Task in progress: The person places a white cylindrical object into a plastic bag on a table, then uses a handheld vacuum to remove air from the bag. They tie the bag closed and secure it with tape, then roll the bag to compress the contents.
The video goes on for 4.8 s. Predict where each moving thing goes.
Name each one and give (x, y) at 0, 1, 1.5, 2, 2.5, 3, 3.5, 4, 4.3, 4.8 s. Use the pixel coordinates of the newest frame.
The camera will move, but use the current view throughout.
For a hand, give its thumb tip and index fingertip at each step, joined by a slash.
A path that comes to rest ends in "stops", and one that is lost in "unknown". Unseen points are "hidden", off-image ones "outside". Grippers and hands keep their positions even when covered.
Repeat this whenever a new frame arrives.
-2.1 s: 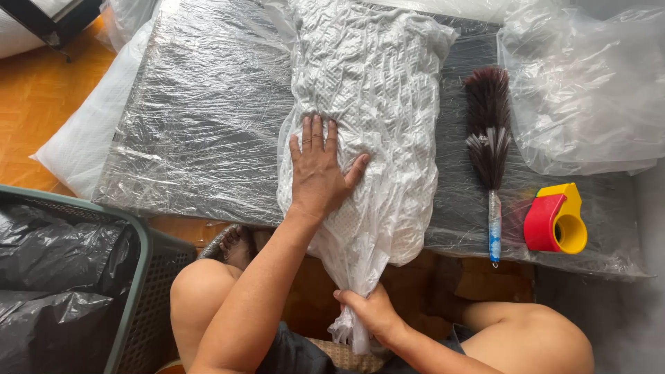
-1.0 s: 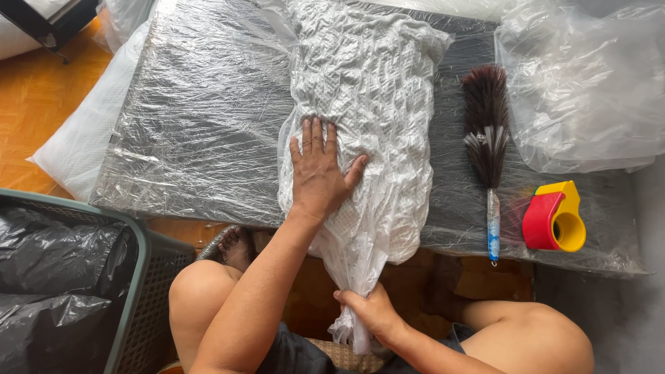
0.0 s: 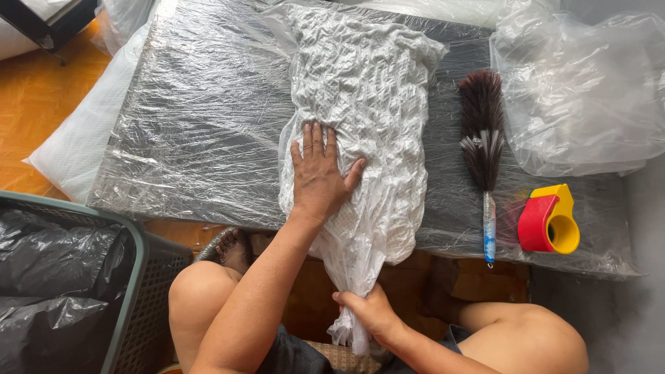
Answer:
left hand: (364, 160)/(329, 127) (364, 161)/(329, 128) (364, 162)/(330, 129) (363, 162)/(330, 130) (364, 162)/(330, 130) (364, 162)/(331, 130) (294, 134)/(291, 160) (282, 137)/(289, 146) (290, 109)/(284, 126) (293, 77)/(291, 78)
right hand: (337, 295)/(344, 298) (338, 295)/(344, 299) (338, 295)/(345, 299) (338, 294)/(346, 300) (339, 294)/(346, 298) (339, 294)/(347, 300) (342, 293)/(349, 297) (345, 293)/(352, 295) (344, 295)/(351, 297) (338, 289)/(341, 278)

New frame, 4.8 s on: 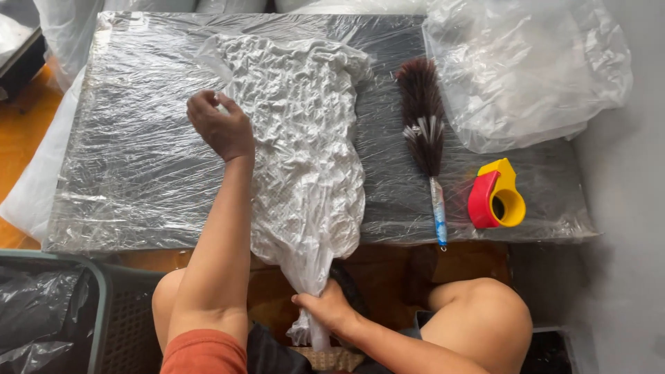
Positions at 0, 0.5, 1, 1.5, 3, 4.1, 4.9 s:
left hand: (216, 97)/(215, 98) (354, 130)/(354, 107) (337, 108)/(346, 101) (327, 163)/(301, 119) (322, 161)/(294, 118) stops
right hand: (295, 296)/(302, 283) (291, 290)/(289, 282) (304, 285)/(300, 284) (302, 295)/(304, 286) (309, 296)/(319, 298) (301, 296)/(303, 297) (304, 294)/(312, 294)

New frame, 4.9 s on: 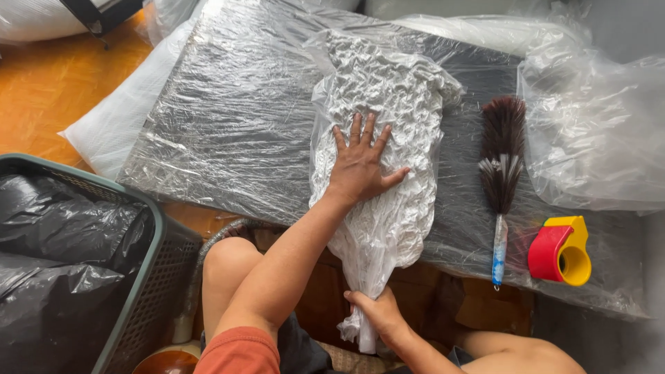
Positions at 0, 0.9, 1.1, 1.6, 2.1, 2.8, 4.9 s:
left hand: (408, 171)/(390, 123) (408, 171)/(391, 123) (409, 171)/(391, 122) (409, 170)/(391, 124) (408, 171)/(391, 124) (408, 171)/(391, 124) (400, 25)/(377, 15)
right hand: (348, 293)/(355, 295) (346, 295)/(354, 297) (346, 295)/(353, 298) (346, 295)/(354, 299) (347, 295)/(354, 302) (346, 295)/(354, 301) (344, 306)/(349, 305)

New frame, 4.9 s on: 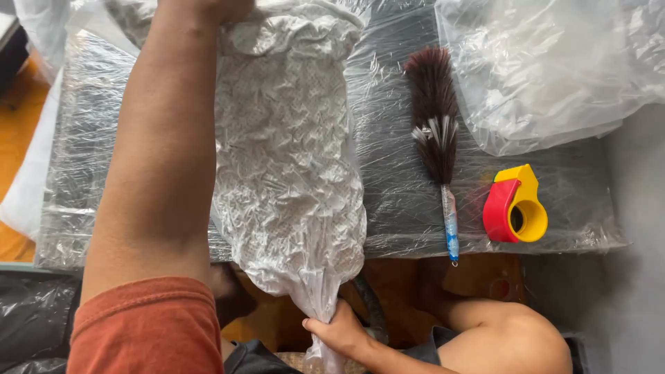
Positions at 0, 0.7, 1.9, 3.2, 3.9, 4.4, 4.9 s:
white pillow in clear plastic bag: (289, 145) (297, 160) (310, 142) (302, 184) (291, 170) (301, 161) (318, 166)
vacuum hose with grey nozzle: (332, 362) (336, 362) (336, 367) (335, 372) (343, 362) (349, 359) (357, 351)
left hand: (268, 8)/outside (309, 121)/(252, 78) unknown
right hand: (306, 321)/(314, 317) (306, 321)/(312, 315) (305, 325)/(312, 321) (305, 327)/(316, 325) (310, 322)/(317, 309) (317, 312)/(325, 318) (327, 308)/(336, 314)

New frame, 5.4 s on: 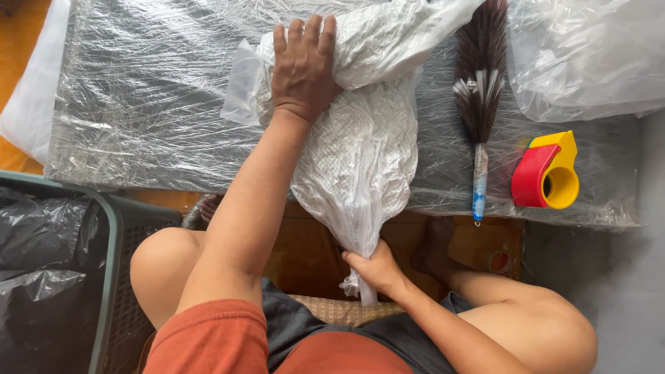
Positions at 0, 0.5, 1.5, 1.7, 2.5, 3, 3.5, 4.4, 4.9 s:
white pillow in clear plastic bag: (353, 104) (351, 102) (348, 126) (347, 135) (347, 130) (351, 127) (350, 119) (346, 118) (343, 114)
left hand: (327, 59)/(328, 18) (322, 57)/(329, 19) (407, 108)/(381, 14) (397, 152)/(381, 43) (399, 134)/(383, 23) (391, 119)/(388, 47) (394, 111)/(381, 44) (357, 135)/(354, 25) (330, 117)/(291, 47)
right hand: (346, 253)/(352, 251) (345, 249)/(353, 250) (344, 255)/(348, 249) (344, 257)/(347, 250) (342, 257)/(346, 255) (341, 257)/(346, 257) (348, 262)/(357, 264) (348, 260)/(352, 256) (345, 259)/(352, 262)

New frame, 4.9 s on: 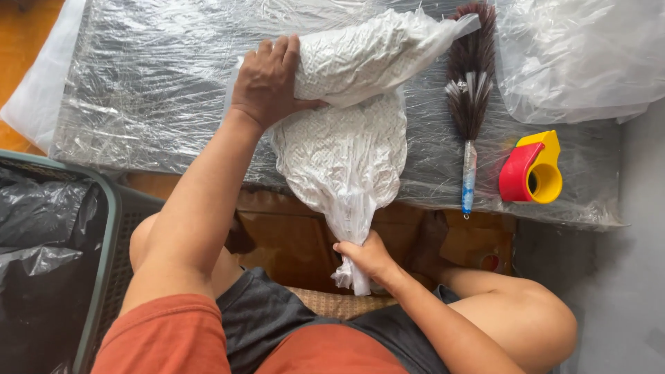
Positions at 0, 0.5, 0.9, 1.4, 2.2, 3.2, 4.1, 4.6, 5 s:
white pillow in clear plastic bag: (341, 104) (345, 105) (342, 111) (351, 129) (348, 139) (336, 103) (335, 79) (334, 87) (334, 81)
vacuum hose with grey nozzle: (361, 284) (359, 284) (359, 286) (364, 284) (365, 284) (371, 285) (354, 273) (333, 280) (323, 257)
right hand: (337, 246)/(344, 249) (335, 245)/(341, 246) (336, 247)/(341, 244) (337, 245)/(339, 236) (329, 243)/(341, 233) (326, 240)/(333, 235) (318, 213)/(323, 210) (307, 202)/(307, 206) (316, 182)/(310, 187)

